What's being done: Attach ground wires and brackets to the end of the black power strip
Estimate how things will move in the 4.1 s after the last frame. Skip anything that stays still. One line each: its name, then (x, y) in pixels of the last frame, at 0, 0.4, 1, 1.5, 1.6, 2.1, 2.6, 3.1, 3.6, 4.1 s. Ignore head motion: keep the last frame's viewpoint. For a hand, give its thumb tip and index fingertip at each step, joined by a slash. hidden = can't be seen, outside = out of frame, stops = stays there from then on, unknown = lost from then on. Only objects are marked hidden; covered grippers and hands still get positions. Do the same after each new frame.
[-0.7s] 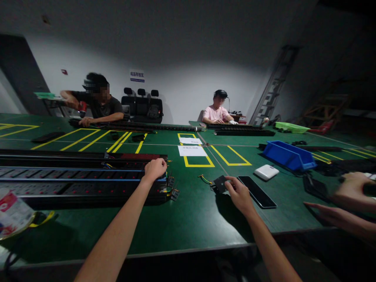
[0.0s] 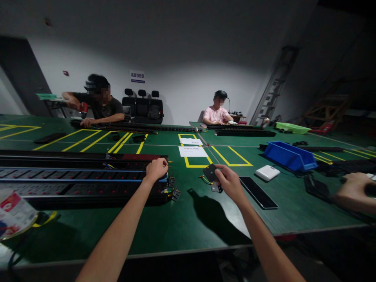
metal bracket with black terminal block: (211, 173) (179, 164) (171, 169) stops
left hand: (167, 167)/(167, 166) (167, 167)/(167, 167) (167, 167)/(167, 167) (168, 167)/(168, 167) (168, 167)/(168, 167) (168, 167)/(168, 167) (168, 167)/(168, 167) (166, 160)/(164, 166) stops
right hand: (216, 170)/(213, 168) (183, 161)/(180, 159) (175, 165)/(174, 168) (173, 165)/(173, 169) (173, 164)/(172, 169) (172, 164)/(172, 168) (172, 165)/(171, 168) (174, 162)/(171, 170) (173, 163)/(168, 166) (173, 164)/(168, 167)

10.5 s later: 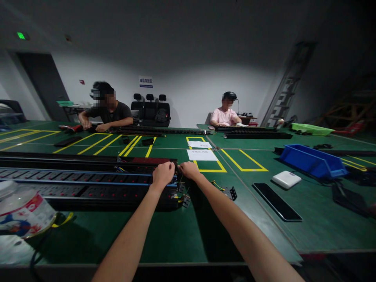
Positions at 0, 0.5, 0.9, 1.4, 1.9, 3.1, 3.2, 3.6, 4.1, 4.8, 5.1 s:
short yellow-green ground wire: (218, 186) (218, 186) (218, 186) (218, 186) (218, 186) (218, 186) (218, 186) (214, 182) (203, 177) (202, 178) (200, 179)
right hand: (179, 166)/(182, 170) (178, 165)/(182, 170) (179, 165)/(183, 168) (180, 164)/(183, 168) (179, 167)/(182, 170) (213, 176)/(217, 177) (212, 180)/(215, 179) (214, 180)/(211, 179) (200, 173)/(198, 170) (197, 173)/(197, 170) (197, 172)/(196, 171)

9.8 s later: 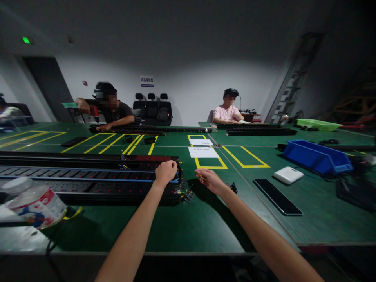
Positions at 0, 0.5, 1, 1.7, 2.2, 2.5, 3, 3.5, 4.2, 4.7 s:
short yellow-green ground wire: (201, 176) (201, 177) (201, 177) (201, 177) (201, 177) (201, 177) (201, 177) (201, 176) (201, 177) (197, 167)
right hand: (197, 172)/(196, 172) (197, 172)/(196, 172) (197, 172)/(196, 172) (197, 172)/(196, 172) (196, 173)/(196, 172) (197, 173)/(196, 172) (197, 173)/(196, 172) (197, 172)/(195, 172) (197, 172)/(195, 172) (195, 165)/(195, 164)

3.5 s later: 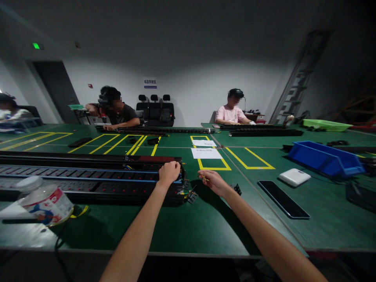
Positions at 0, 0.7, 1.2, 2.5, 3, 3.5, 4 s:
short yellow-green ground wire: (204, 177) (204, 178) (201, 168) (184, 163) stops
right hand: (200, 173)/(198, 173) (200, 173)/(198, 173) (198, 166)/(198, 165) (187, 163)/(186, 163) (186, 164)/(184, 164) stops

